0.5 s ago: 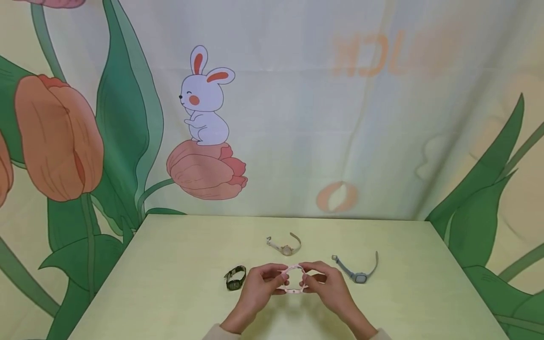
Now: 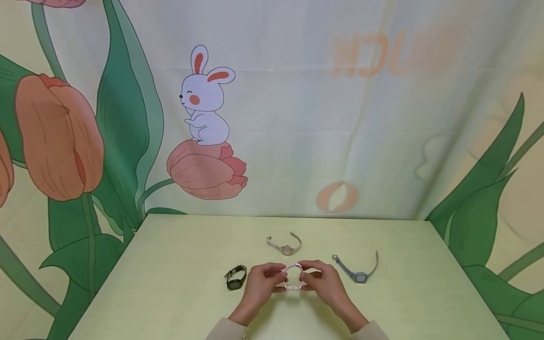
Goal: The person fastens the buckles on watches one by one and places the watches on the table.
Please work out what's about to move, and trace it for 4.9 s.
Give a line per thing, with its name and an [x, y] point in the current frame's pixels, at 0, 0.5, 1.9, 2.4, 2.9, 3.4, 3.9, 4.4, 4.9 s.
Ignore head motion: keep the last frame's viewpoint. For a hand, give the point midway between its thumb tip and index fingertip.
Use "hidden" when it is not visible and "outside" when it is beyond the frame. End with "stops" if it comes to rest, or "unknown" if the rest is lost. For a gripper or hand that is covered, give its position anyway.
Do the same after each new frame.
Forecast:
left hand: [279, 259] [278, 261] [272, 261] [279, 255] [295, 254] [315, 251] [328, 254] [335, 257] [338, 259]
right hand: [291, 257] [289, 258] [292, 257] [301, 255] [316, 256] [335, 254] [349, 255] [356, 259] [354, 261]

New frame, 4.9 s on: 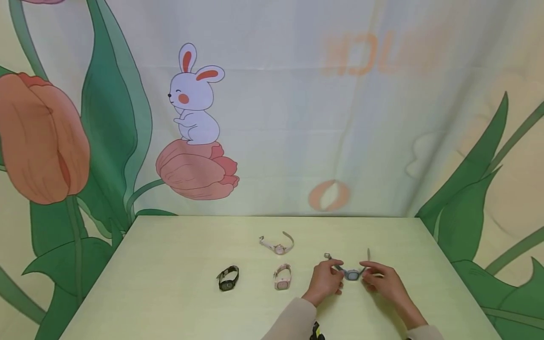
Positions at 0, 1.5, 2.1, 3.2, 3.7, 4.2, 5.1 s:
blue watch: [352, 275] [344, 266] [331, 262] [315, 246] [310, 246] [304, 246] [296, 249]
left hand: [330, 258] [328, 250] [311, 227] [297, 225] [292, 225] [285, 222] [272, 215]
right hand: [346, 259] [344, 251] [338, 237] [330, 227] [324, 224] [319, 222] [306, 220]

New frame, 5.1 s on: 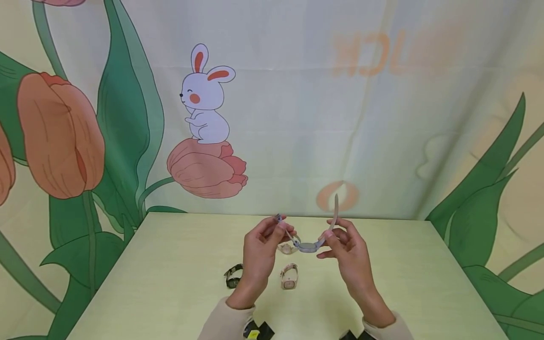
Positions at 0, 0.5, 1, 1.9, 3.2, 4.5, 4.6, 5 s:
blue watch: [308, 247] [303, 250] [300, 254] [296, 257] [293, 255] stops
left hand: [280, 214] [279, 214] [280, 219] [276, 224] [282, 230] [287, 235] [287, 234] [280, 229]
right hand: [314, 220] [310, 224] [310, 221] [306, 226] [295, 235] [291, 239] stops

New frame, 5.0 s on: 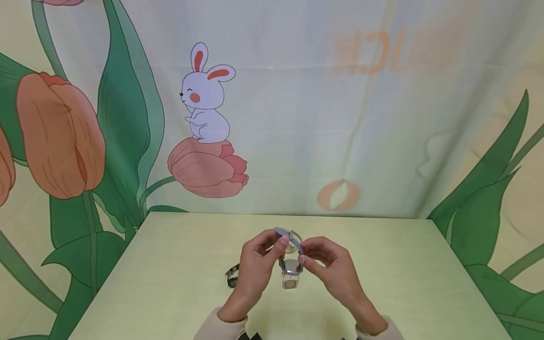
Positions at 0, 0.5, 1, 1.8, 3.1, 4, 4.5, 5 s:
left hand: [281, 229] [283, 231] [287, 235] [284, 233] [287, 238] [291, 242] stops

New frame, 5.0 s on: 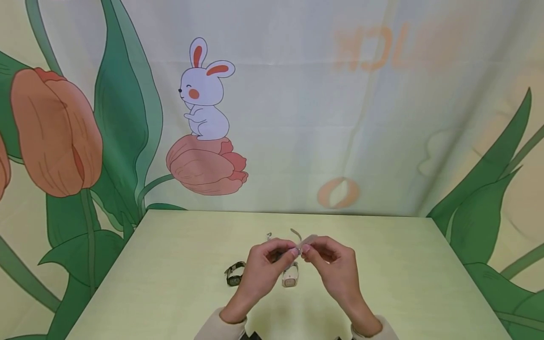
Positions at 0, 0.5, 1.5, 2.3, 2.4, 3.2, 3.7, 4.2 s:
blue watch: [298, 251] [297, 252] [292, 259] stops
right hand: [294, 237] [293, 240] [291, 243] [292, 244] [292, 244] [294, 249] [293, 249] [294, 238]

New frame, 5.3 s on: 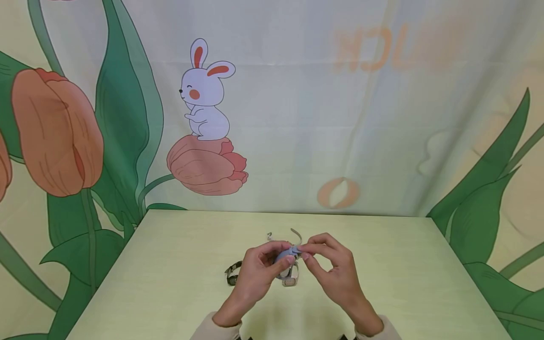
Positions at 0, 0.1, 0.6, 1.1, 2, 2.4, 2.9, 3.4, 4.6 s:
right hand: [293, 243] [293, 243] [294, 241] [291, 245] [293, 244] [294, 244] [293, 245] [303, 239] [299, 246]

